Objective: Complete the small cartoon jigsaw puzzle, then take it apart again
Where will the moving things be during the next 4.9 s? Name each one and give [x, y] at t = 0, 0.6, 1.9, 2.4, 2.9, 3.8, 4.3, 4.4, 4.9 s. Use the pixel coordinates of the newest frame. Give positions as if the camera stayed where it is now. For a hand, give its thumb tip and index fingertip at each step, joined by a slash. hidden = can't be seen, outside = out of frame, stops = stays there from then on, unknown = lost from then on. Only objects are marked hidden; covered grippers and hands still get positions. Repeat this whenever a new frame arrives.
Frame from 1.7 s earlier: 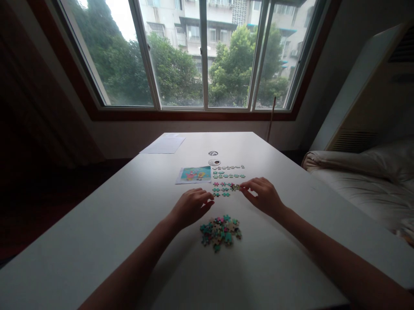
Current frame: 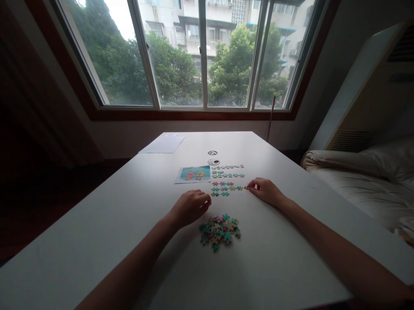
yellow and dark patterned puzzle piece: hidden hidden [234, 223] [227, 209] [224, 207] [238, 186] [240, 184] [239, 184] [247, 183]
left hand: [207, 203]/[208, 206] [208, 203]/[209, 206] [207, 204]/[208, 207] [225, 216]/[224, 210] [224, 214]/[224, 209] [213, 205]/[214, 205] [209, 204]/[210, 207] stops
right hand: [251, 188]/[248, 189] [252, 187]/[249, 187] [238, 229]/[231, 224] [233, 210]/[233, 210] [232, 209]/[232, 208] [245, 189]/[244, 189] [246, 186]/[245, 186] [246, 187]/[246, 186] [253, 185]/[253, 185]

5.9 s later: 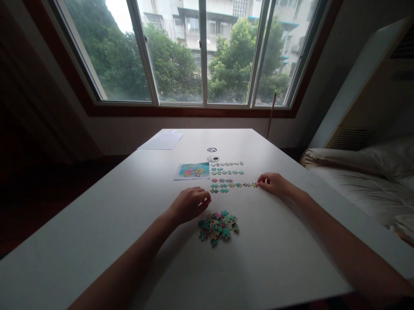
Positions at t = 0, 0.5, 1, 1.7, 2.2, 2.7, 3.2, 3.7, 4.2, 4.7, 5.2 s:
green edge puzzle piece: hidden hidden [233, 217] [227, 206] [223, 193] [224, 193] [240, 177] [239, 178] [246, 170] stops
left hand: [208, 200]/[208, 204] [208, 200]/[208, 203] [214, 206]/[216, 208] [227, 211]/[227, 214] [222, 197]/[219, 202] [224, 199]/[221, 203] [215, 193]/[213, 197] [212, 192]/[211, 196] stops
right hand: [259, 184]/[259, 185] [234, 219]/[232, 215] [235, 221]/[232, 216] [228, 207]/[228, 205] [229, 204]/[229, 195] [228, 204]/[227, 193] [243, 183]/[242, 176] [243, 184]/[241, 177] [247, 172]/[247, 169] [248, 173]/[247, 170] [240, 225]/[233, 217]

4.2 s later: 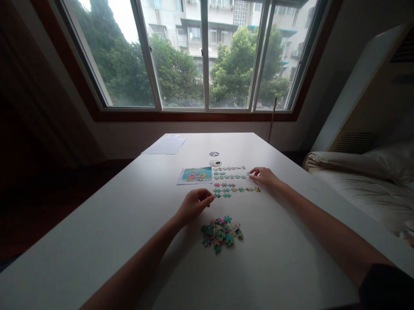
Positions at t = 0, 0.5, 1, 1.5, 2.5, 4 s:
teal edge puzzle piece: hidden hidden [237, 223] [232, 218] [233, 209] [243, 188]
left hand: [214, 198]/[212, 202] [214, 197]/[212, 201] [214, 198]/[214, 201] [221, 204]/[220, 208] [230, 212]/[228, 216] [217, 211]/[227, 214]
right hand: [250, 177]/[250, 174] [252, 178]/[250, 175] [245, 231]/[238, 223] [237, 217]/[238, 217] [240, 203]/[240, 206] [247, 194]/[246, 186]

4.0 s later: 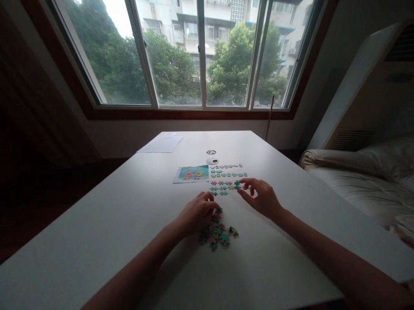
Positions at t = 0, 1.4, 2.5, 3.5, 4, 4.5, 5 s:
teal edge puzzle piece: [237, 185] [224, 170] stops
teal-green knobbed puzzle piece: [218, 211] [211, 207] [213, 209] [221, 202] [230, 192] [236, 185] [233, 194]
left hand: [211, 209]/[222, 211] [206, 207]/[209, 207] [210, 210]/[215, 206] [220, 202]/[215, 202] [216, 209]/[218, 206] [214, 220]/[216, 216] [214, 220]/[216, 217]
right hand: [241, 192]/[241, 183] [225, 172]/[226, 170] [231, 207]/[231, 208] [225, 211]/[226, 207] [235, 195]/[235, 195] [242, 189]/[241, 189] [239, 195]/[238, 193]

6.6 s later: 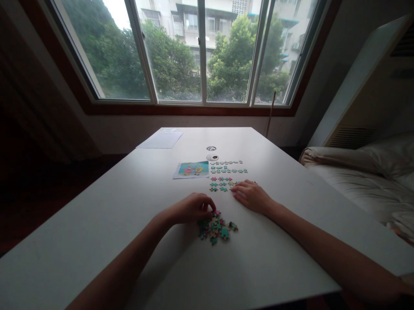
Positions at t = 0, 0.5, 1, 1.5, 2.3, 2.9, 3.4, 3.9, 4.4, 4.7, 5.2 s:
pink puzzle piece: [217, 213] [217, 212] [217, 212] [221, 205] [235, 184] [235, 175] [235, 177] stops
turquoise edge puzzle piece: hidden hidden hidden hidden hidden hidden hidden [212, 214] [212, 212] [218, 208] [221, 207]
left hand: [213, 216]/[216, 213] [213, 216]/[216, 213] [213, 214]/[215, 212] [215, 208]/[217, 206] [210, 212]/[213, 210] [208, 209]/[209, 209] [207, 207]/[209, 209] [208, 213]/[212, 212] [207, 214]/[213, 213] [212, 211]/[215, 209] [216, 210]/[218, 208]
right hand: [236, 195]/[232, 192] [230, 198]/[225, 191] [231, 200]/[227, 197] [227, 206]/[226, 205] [242, 187]/[240, 186] [238, 175]/[240, 177] [236, 177]/[235, 178] [236, 177]/[234, 178] [230, 206]/[226, 208] [231, 209]/[227, 210] [228, 208]/[226, 207]

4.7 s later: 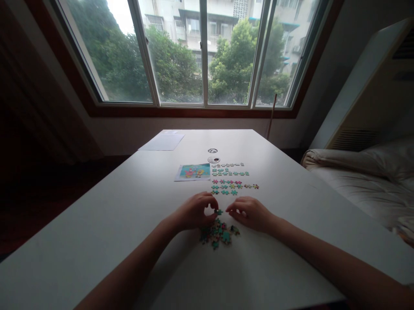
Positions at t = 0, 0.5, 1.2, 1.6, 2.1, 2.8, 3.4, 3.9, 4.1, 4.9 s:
turquoise edge puzzle piece: [219, 212] [223, 211] [238, 188] [238, 188] [253, 174] stops
dark green puzzle piece: hidden hidden hidden hidden hidden hidden hidden hidden [211, 218] [221, 209]
left hand: [213, 215]/[217, 212] [218, 214]/[219, 212] [207, 209]/[207, 210] [204, 206]/[204, 208] [206, 214]/[201, 217] [207, 213]/[205, 215] [208, 213]/[207, 215] [206, 214]/[207, 216] [208, 217]/[211, 220] [217, 208]/[215, 211]
right hand: [232, 214]/[228, 213] [229, 212]/[228, 211] [245, 191]/[243, 190] [245, 191]/[242, 190] [258, 176]/[257, 176] [257, 178]/[253, 177] [257, 178]/[253, 176] [259, 177]/[253, 175] [255, 181]/[250, 180] [237, 203]/[233, 205]

